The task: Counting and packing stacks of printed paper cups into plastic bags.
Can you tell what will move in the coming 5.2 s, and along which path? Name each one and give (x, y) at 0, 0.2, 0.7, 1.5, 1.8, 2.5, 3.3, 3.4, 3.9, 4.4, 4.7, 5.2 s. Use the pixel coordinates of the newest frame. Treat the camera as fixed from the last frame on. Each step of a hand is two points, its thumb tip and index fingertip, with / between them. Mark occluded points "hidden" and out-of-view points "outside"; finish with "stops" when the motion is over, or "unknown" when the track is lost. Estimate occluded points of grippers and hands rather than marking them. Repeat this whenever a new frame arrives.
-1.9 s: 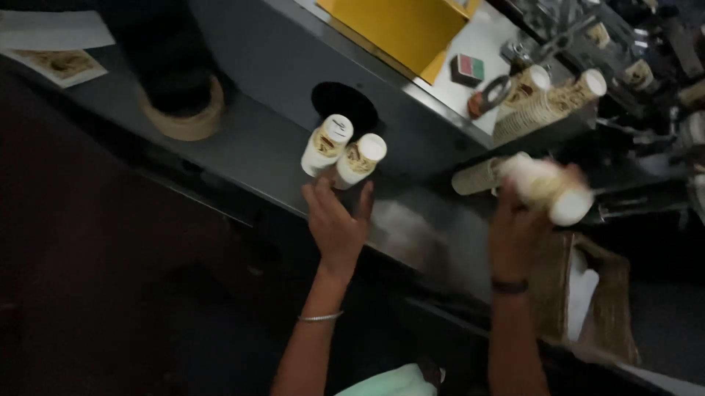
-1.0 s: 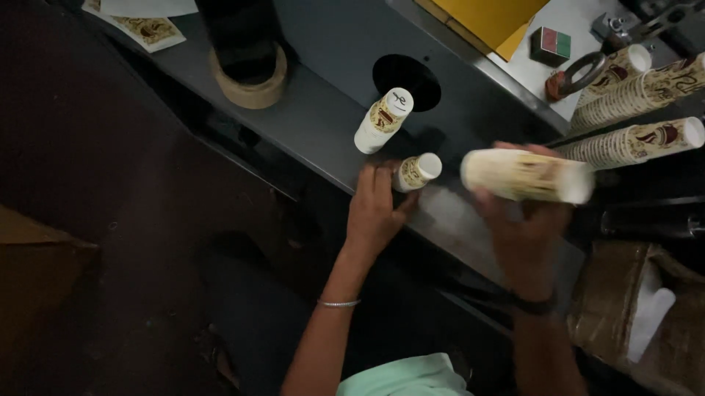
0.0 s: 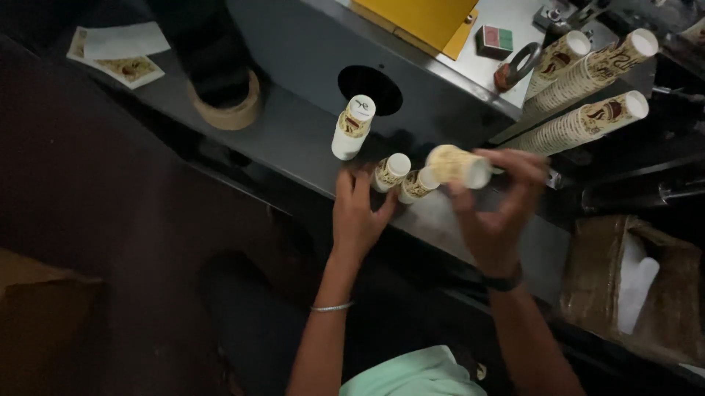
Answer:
short printed paper cup stack: (389, 173) (390, 171) (392, 173) (391, 174) (386, 171) (387, 146) (378, 147) stops
few nested paper cups: (458, 167) (465, 175) (675, 115) (622, 110) (622, 110) hidden hidden hidden hidden hidden hidden hidden
tall printed paper cup stack: (573, 128) (573, 128) (573, 128) (573, 128) (573, 128) (573, 128) (573, 128) (573, 128) (573, 128) (573, 128) (549, 118) (448, 154)
left hand: (394, 192)/(373, 163) (397, 193)/(371, 164) (395, 197)/(370, 160) (393, 195)/(376, 162) (387, 196)/(366, 157) (354, 160)/(338, 122) (359, 178)/(327, 154) (358, 178)/(328, 155) (355, 178)/(333, 159) (352, 180)/(333, 162) (394, 194)/(369, 184) (428, 185)/(396, 167)
right hand: (452, 182)/(488, 158) (462, 188)/(496, 166) (636, 145)/(700, 128) (555, 161)/(614, 147) (400, 204)/(433, 163) (373, 172)/(395, 138) (644, 104)/(684, 91) (641, 98)/(681, 82) (673, 94)/(693, 84) (446, 135)/(470, 110) (556, 113)/(609, 78) (428, 175)/(449, 132)

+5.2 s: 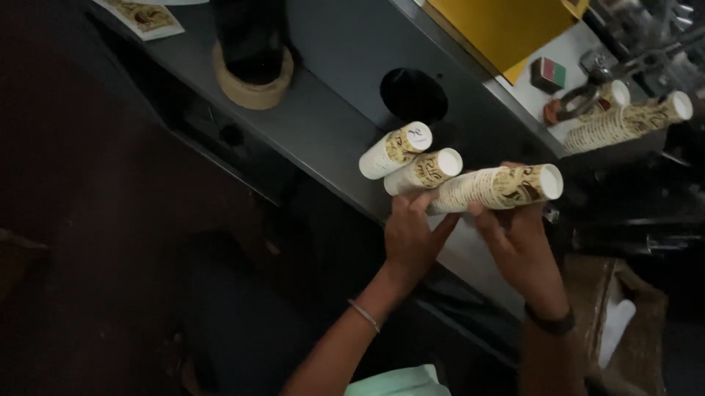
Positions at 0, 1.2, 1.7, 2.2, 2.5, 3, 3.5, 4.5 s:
tall printed paper cup stack: (492, 188) (451, 193) stops
tall printed paper cup stack: (628, 122) (615, 147) (663, 244) (657, 242) (542, 251) (537, 243) (488, 240) (488, 240)
short printed paper cup stack: hidden (485, 223) (468, 227) (471, 217) stops
short printed paper cup stack: hidden hidden hidden hidden hidden hidden (516, 284) (505, 273)
tall printed paper cup stack: (603, 100) (603, 100) (603, 100) (603, 100) (603, 100) (603, 100) (603, 100) (624, 287)
left hand: (462, 214)/(435, 190) (472, 245)/(454, 225) (483, 243)/(451, 216) (480, 241)/(454, 219) (499, 266)/(476, 240) (488, 255)/(473, 233) (515, 301)/(507, 268) (505, 288)/(490, 260)
right hand: (476, 207)/(503, 168) (539, 170)/(578, 157) (546, 239)/(579, 198) (568, 244)/(577, 226) (547, 263)/(577, 224) (503, 261)/(526, 220) (561, 297)/(561, 255) (520, 288)/(543, 256)

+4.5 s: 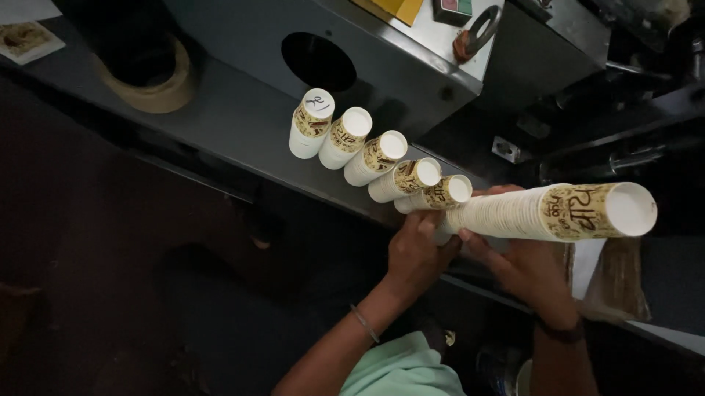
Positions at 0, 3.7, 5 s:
short printed paper cup stack: (454, 222) hidden (474, 246)

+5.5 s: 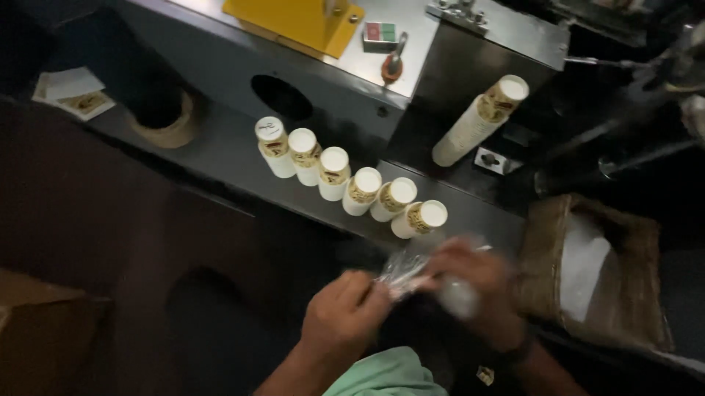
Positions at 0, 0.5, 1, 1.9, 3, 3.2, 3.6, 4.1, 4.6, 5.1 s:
tall printed paper cup stack: (392, 199) (392, 199) (392, 199) (392, 199) (392, 199) (392, 199) (392, 199) (392, 199) (408, 208) (355, 328)
clear plastic bag: (410, 270) (424, 200) (419, 205) hidden hidden hidden hidden hidden hidden hidden
clear plastic bag: hidden hidden hidden hidden (256, 328) (284, 332) (248, 278) (327, 292) (407, 198) (356, 331)
left hand: (389, 296)/(383, 294) (411, 239)/(412, 227) (394, 243)/(392, 238) (336, 305)/(337, 297) (247, 342)/(253, 340) (261, 324)/(247, 342) (237, 315)/(230, 324) (326, 312)/(335, 309) (389, 251)/(400, 226) (337, 300)/(338, 291)
right hand: (416, 284)/(423, 275) (451, 230)/(442, 216) (456, 232)/(449, 219) (350, 320)/(345, 305) (264, 359)/(250, 295) (284, 334)/(289, 303) (310, 318)/(319, 303) (339, 324)/(333, 316) (424, 222)/(418, 196) (340, 312)/(347, 302)

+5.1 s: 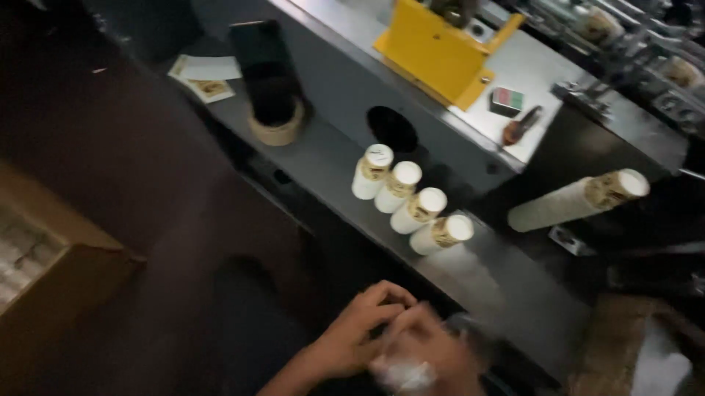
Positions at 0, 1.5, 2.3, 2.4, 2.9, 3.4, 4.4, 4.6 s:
short printed paper cup stack: (441, 234) (441, 234) (448, 238) (442, 256) (383, 348) (322, 340) hidden hidden
clear plastic bag: hidden (319, 297) (419, 194) (450, 244) (390, 344) (320, 335) hidden hidden
left hand: (398, 335)/(399, 326) (350, 359)/(342, 345) (444, 276)/(453, 261) (425, 297)/(437, 274) (394, 332)/(400, 312) (288, 307)/(305, 303) unknown
right hand: (390, 347)/(398, 339) (338, 383)/(348, 364) (463, 245)/(468, 227) (460, 281)/(463, 267) (372, 336)/(376, 326) (368, 293)/(364, 286) (370, 281)/(369, 282) unknown

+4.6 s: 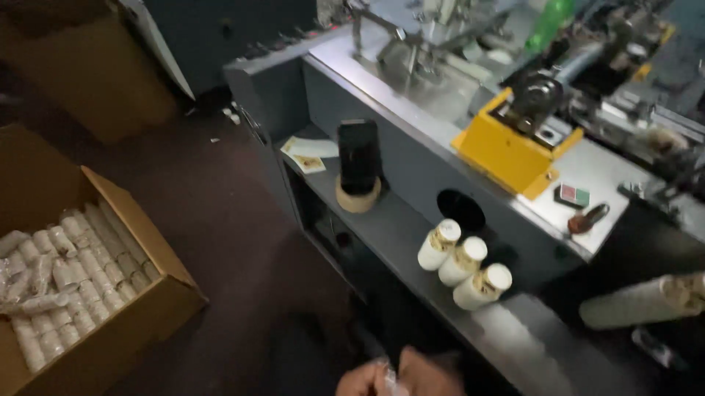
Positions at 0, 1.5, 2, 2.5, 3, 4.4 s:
tall printed paper cup stack: (481, 286) outside outside outside outside hidden
clear plastic bag: hidden hidden hidden (354, 379) (391, 382) (468, 255)

